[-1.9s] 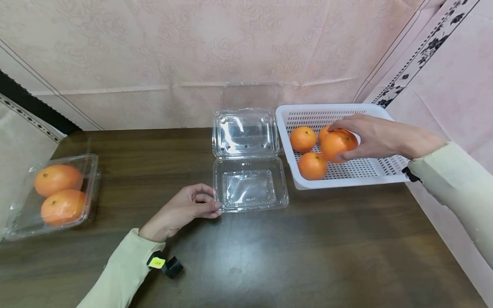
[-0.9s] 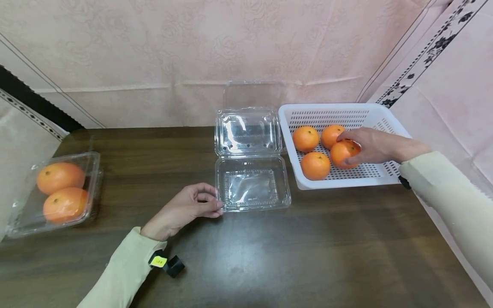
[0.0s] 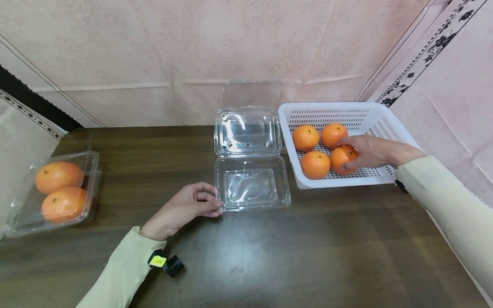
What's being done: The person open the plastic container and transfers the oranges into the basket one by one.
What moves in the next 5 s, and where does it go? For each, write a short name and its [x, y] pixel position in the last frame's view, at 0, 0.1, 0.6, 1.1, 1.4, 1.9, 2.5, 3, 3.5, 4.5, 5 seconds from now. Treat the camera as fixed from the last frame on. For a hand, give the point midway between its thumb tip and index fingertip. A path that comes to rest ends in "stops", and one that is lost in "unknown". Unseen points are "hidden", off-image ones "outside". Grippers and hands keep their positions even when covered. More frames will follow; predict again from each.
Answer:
clear plastic clamshell container: [250, 162] [250, 162] [250, 162] [250, 162] [250, 162] [249, 163] [231, 167] [211, 167] [190, 149] [194, 126] [193, 127]
left hand: [217, 201] [217, 201] [217, 201] [217, 202] [217, 202] [215, 202] [194, 206] [173, 206] [155, 184] [162, 148] [153, 153]
right hand: [335, 158] [336, 157] [336, 157] [336, 152] [334, 146] [306, 147] [262, 139] [238, 123] [215, 107] [221, 101] [217, 104]

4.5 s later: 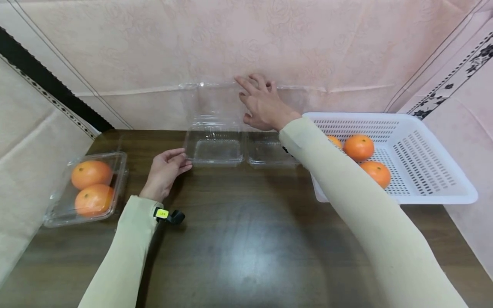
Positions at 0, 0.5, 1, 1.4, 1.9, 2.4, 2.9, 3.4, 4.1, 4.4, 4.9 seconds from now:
clear plastic clamshell container: [215, 133] [214, 135] [205, 141] stops
clear plastic clamshell container: [88, 188] [88, 188] [88, 188] [88, 188] [93, 187] [123, 191] [162, 204] [193, 211] [231, 218] [247, 209] [256, 199]
orange: [95, 200] [95, 200] [95, 200] [95, 200] [97, 199] [132, 202] [176, 211] [210, 216] [250, 217] [265, 205] [271, 196]
orange: [92, 175] [92, 175] [92, 175] [92, 175] [92, 174] [120, 178] [154, 192] [182, 199] [215, 213] [231, 208] [239, 201]
left hand: [184, 152] [175, 157] [141, 166] [59, 177] [55, 191] [94, 197] [139, 204] [162, 201] [205, 217] [218, 220] [220, 214]
right hand: [242, 109] [238, 111] [206, 129] [164, 161] [123, 198] [136, 208] [178, 217] [217, 221] [258, 220] [279, 213] [274, 210]

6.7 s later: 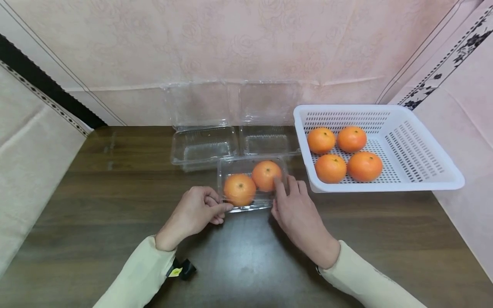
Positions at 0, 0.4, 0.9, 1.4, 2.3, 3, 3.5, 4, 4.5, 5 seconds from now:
clear plastic clamshell container: [253, 184] [254, 182] [257, 168] [257, 160] stops
orange: [267, 175] [267, 175] [267, 175] [267, 175] [269, 179] [269, 180] [269, 176] [277, 172] [288, 173] [294, 170]
right hand: [274, 191] [281, 184] [286, 150] [271, 167] [263, 183] [264, 181] [267, 182] [273, 175] [285, 174] [291, 174]

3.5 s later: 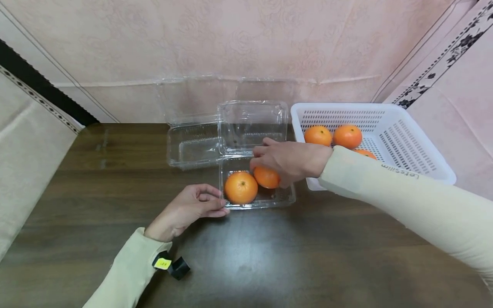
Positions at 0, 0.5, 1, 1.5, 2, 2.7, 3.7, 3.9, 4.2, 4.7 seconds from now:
orange: [267, 175] [275, 170] [287, 172] [293, 169] [312, 161] [347, 145] [380, 144] [387, 144] [394, 146] [394, 154]
right hand: [264, 180] [272, 174] [283, 173] [289, 172] [306, 166] [338, 149] [372, 145] [379, 145] [388, 148] [388, 155]

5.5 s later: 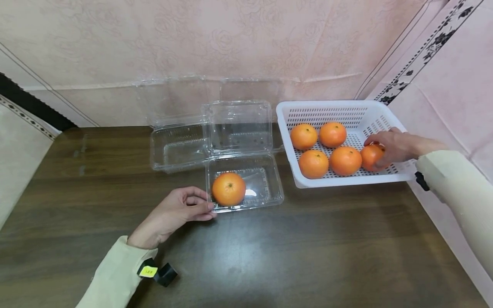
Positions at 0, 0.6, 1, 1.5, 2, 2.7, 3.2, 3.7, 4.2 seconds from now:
right hand: [367, 157] [367, 159] [367, 158] [365, 148] [350, 139] [315, 141] [284, 156] [257, 166] [238, 179]

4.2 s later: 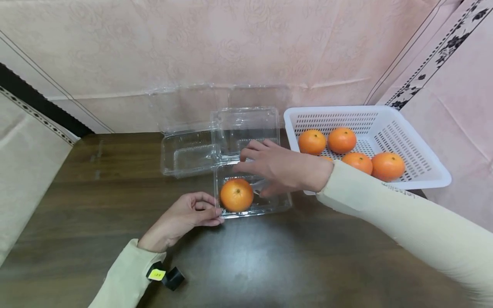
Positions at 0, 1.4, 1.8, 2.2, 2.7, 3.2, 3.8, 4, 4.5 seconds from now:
orange: [236, 195] [240, 196] [247, 189] [260, 179] [276, 165] [296, 150] [318, 140] [328, 138] [355, 132]
right hand: [245, 184] [237, 199] [244, 192] [255, 184] [272, 167] [293, 154] [318, 143] [325, 142] [349, 134]

